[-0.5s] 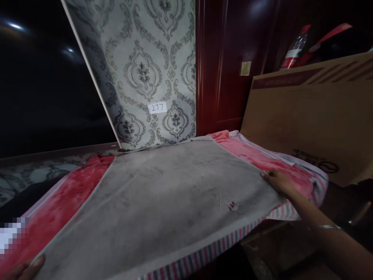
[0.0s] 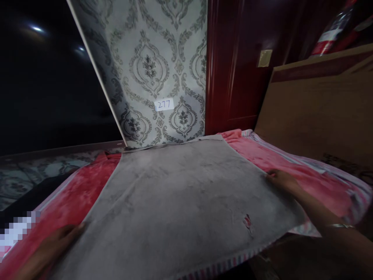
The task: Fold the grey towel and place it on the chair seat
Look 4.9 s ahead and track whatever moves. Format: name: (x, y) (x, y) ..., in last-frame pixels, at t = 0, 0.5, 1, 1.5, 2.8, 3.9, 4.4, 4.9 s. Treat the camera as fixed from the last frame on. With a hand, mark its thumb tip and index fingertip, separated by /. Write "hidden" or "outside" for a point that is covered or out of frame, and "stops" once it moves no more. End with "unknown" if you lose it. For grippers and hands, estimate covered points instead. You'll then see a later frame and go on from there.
grey towel: (178, 191) (179, 180) (179, 177) (184, 183) stops
left hand: (97, 220)/(84, 234) (113, 174)/(112, 182) (112, 172)/(108, 178) (120, 167)/(114, 166) (135, 174)/(131, 169) (106, 200)/(103, 195) (111, 194)/(110, 192) (158, 184)/(158, 177)

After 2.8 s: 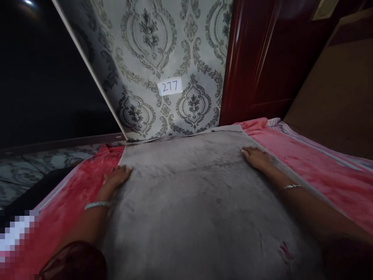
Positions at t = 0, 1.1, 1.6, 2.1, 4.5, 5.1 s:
grey towel: (189, 180) (189, 180) (189, 180) (189, 180) (189, 180) (202, 181)
left hand: (137, 170)/(133, 164) (105, 201)/(103, 193) (110, 195)/(110, 191) (163, 185)/(162, 175) unknown
right hand: (241, 151)/(240, 149) (266, 180)/(266, 169) (270, 176)/(273, 169) (217, 181)/(214, 170) (271, 165)/(267, 164) (280, 161)/(280, 160)

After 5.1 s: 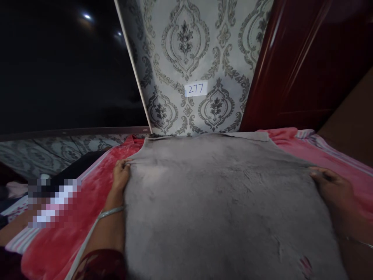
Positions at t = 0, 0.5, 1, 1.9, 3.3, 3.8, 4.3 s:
grey towel: (217, 180) (210, 181) (209, 181) (209, 181) (209, 180) (212, 178) (213, 179)
left hand: (129, 165)/(132, 160) (132, 168)/(134, 166) (170, 171)/(171, 163) (169, 167)/(169, 169) stops
right hand: (309, 173)/(309, 172) (302, 173)/(300, 173) (260, 174)/(256, 166) (282, 166)/(278, 166) (303, 170)/(294, 161) (304, 166)/(300, 167) (279, 170)/(276, 160)

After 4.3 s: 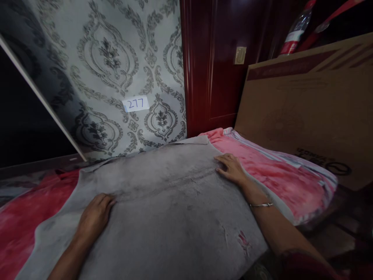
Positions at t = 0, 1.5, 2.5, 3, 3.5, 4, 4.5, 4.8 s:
grey towel: (171, 194) (170, 201) (163, 208) (160, 219) (166, 274) outside (165, 249) (165, 212)
left hand: (115, 201)/(115, 203) (74, 222)/(79, 219) (50, 230)/(59, 227) (32, 234)/(43, 229) outside unknown
right hand: (218, 167)/(215, 159) (220, 171)/(219, 169) (226, 173)/(221, 168) (222, 170)/(219, 171) (250, 154)/(245, 153) (349, 112)/(323, 108) (281, 116)/(271, 113) (235, 135)/(231, 135)

